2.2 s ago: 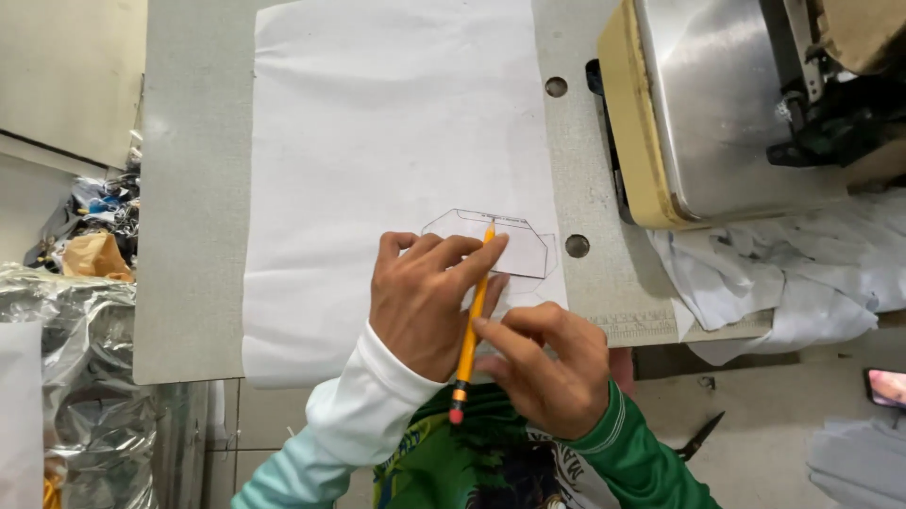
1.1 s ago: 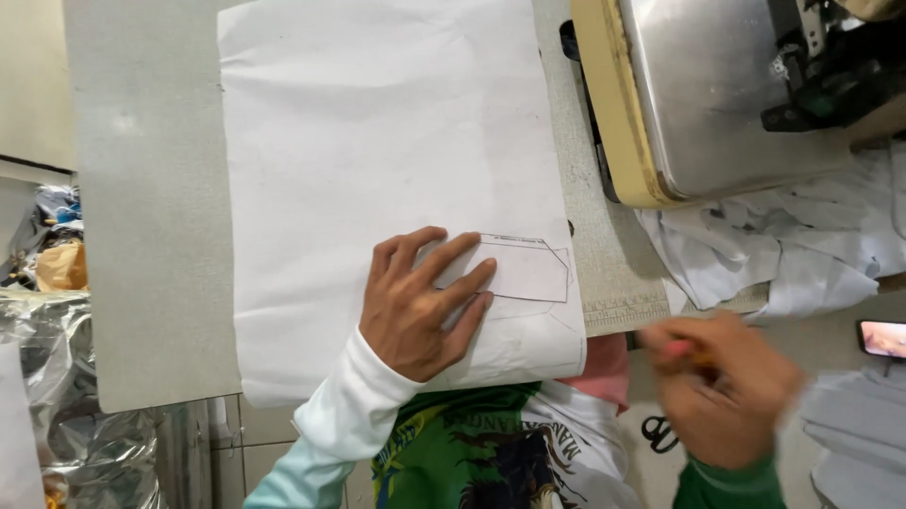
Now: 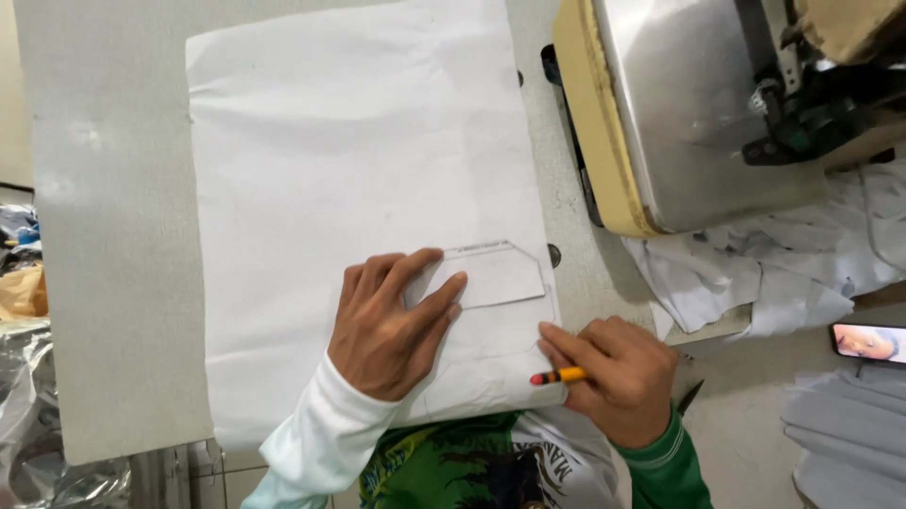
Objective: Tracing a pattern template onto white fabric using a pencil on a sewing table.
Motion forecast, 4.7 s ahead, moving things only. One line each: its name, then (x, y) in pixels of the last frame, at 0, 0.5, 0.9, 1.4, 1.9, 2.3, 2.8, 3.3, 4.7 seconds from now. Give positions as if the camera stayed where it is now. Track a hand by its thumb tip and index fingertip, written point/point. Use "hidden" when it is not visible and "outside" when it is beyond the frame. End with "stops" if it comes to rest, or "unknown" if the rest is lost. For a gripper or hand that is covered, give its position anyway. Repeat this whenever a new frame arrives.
yellow pencil: (580, 373) (566, 367) stops
left hand: (452, 301)/(459, 280) (451, 299)/(465, 274) (451, 293)/(467, 272) (448, 292)/(464, 270) (449, 291)/(466, 270) (425, 273)/(453, 255) (422, 271)/(440, 256) stops
right hand: (548, 341)/(545, 322) (552, 325)/(530, 294) (551, 322)/(534, 290) stops

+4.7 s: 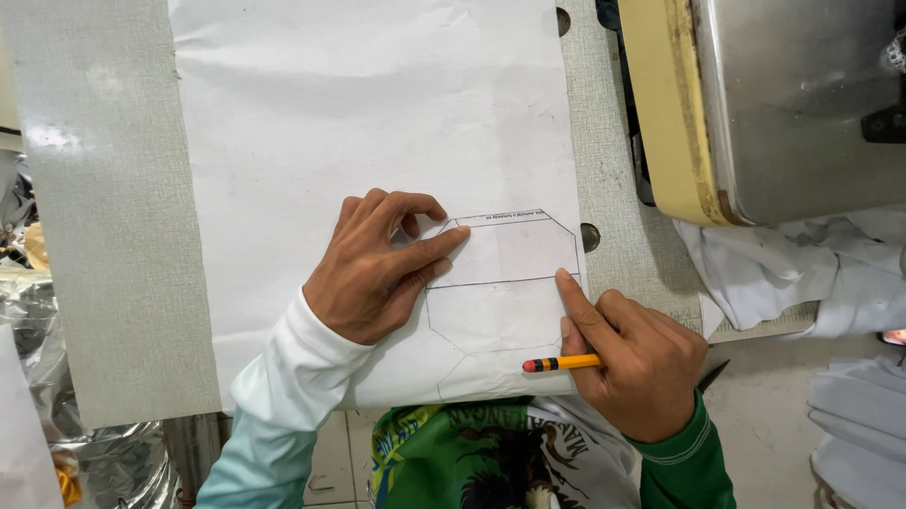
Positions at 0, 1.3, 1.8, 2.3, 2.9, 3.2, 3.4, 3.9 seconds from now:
left hand: (440, 254)/(464, 236) (439, 255)/(463, 237) (439, 252)/(464, 235) (442, 256)/(461, 239) (443, 255)/(463, 242) (420, 254)/(460, 251) (461, 274)/(527, 235) (503, 280)/(540, 252)

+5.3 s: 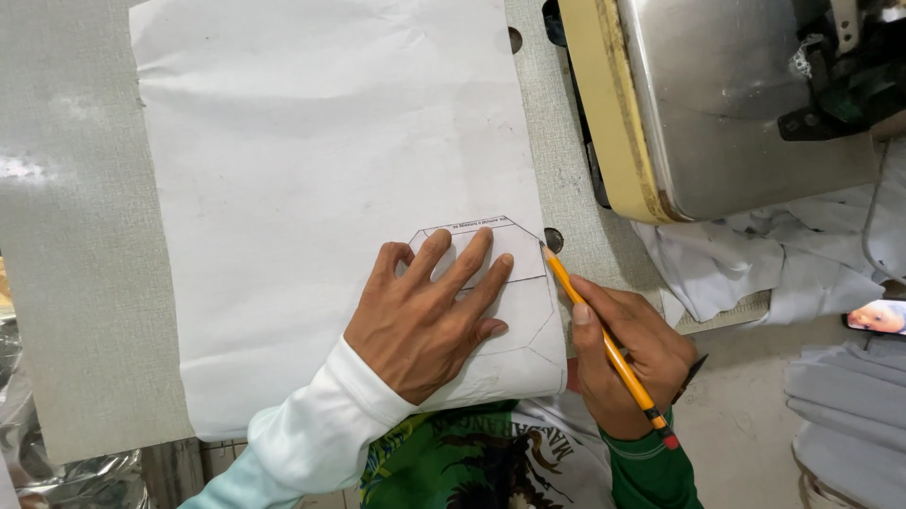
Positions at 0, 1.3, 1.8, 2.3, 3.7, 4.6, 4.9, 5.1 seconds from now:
yellow pencil: (607, 344) (553, 327) (566, 328) (612, 352) (591, 363) (632, 398) (626, 392) (598, 389)
white fabric sheet: (344, 198) (344, 198) (344, 198) (344, 198) (344, 198) (328, 216) (316, 218) (317, 222)
paper pattern template with angled corners: (471, 254) (476, 251) (483, 255) (476, 255) (454, 262) (455, 261) (448, 269) (448, 271)
left hand: (503, 318)/(503, 258) (507, 299)/(508, 262) (508, 280)/(517, 263) (505, 273)/(526, 256) (496, 281)/(513, 266) (497, 279)/(512, 266) (488, 284)/(505, 272) (486, 286)/(505, 273)
right hand: (583, 308)/(580, 280) (524, 295)/(527, 269) (545, 300)/(540, 279) (578, 305)/(582, 295) (560, 314)/(562, 311) (603, 349)/(612, 346) (589, 340)/(593, 335) (566, 343)/(568, 335)

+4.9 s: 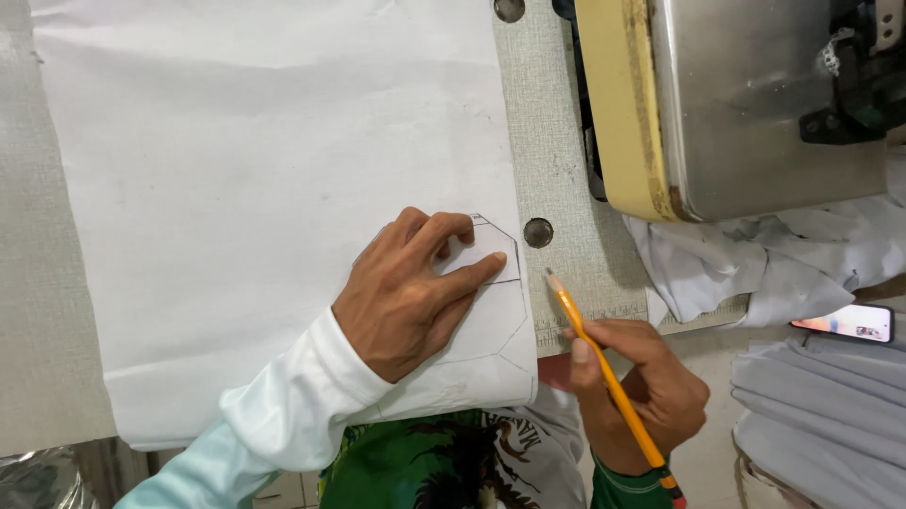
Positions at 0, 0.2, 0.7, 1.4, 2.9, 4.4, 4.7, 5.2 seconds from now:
yellow pencil: (614, 389) (586, 385) (579, 375) (607, 360) (624, 327) (453, 296) (435, 292) (414, 287)
left hand: (479, 272)/(498, 260) (476, 273)/(498, 261) (475, 275)/(495, 261) (472, 277)/(491, 265) (472, 273)/(493, 259) (372, 267)/(445, 244) (390, 269)/(442, 277) (387, 274)/(425, 272)
right hand: (580, 334)/(583, 329) (555, 337)/(557, 328) (551, 321)/(551, 319) (557, 313)/(570, 296) (570, 287)/(578, 265) (490, 274)/(460, 241) (490, 270)/(461, 280) (466, 288)/(442, 288)

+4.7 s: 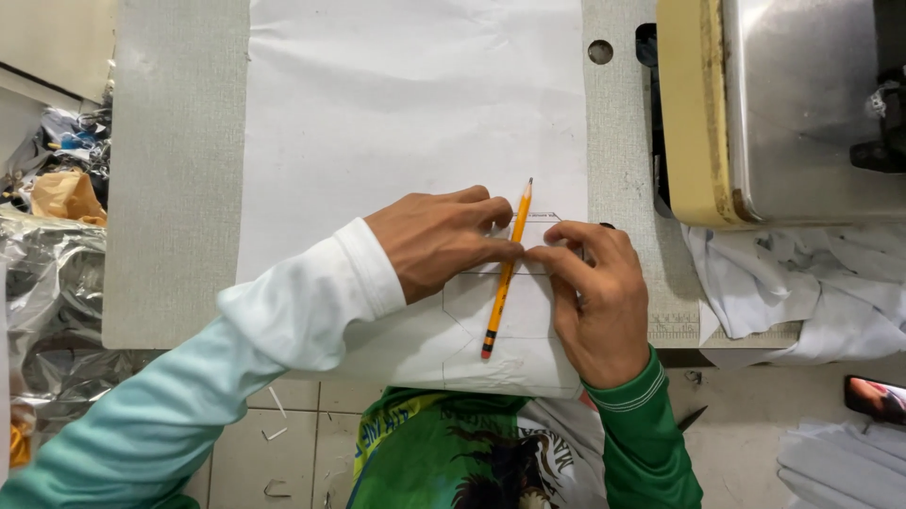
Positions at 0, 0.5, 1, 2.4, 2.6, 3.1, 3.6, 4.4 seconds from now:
yellow pencil: (507, 269) (490, 263) (478, 253) (460, 227) (474, 206) (476, 217) (463, 214) (386, 217)
left hand: (472, 244)/(515, 257) (468, 249)/(501, 251) (483, 240)/(480, 248) (515, 209)/(526, 184) (528, 202)/(535, 202) (525, 211)/(533, 221) (511, 213)/(518, 218) (442, 216)/(447, 218)
right hand: (556, 259)/(530, 262) (534, 269)/(513, 268) (532, 282)/(499, 263) (531, 287)/(504, 254) (529, 282)/(505, 255) (526, 278)/(504, 254) (523, 281)/(502, 259) (507, 281)/(496, 262)

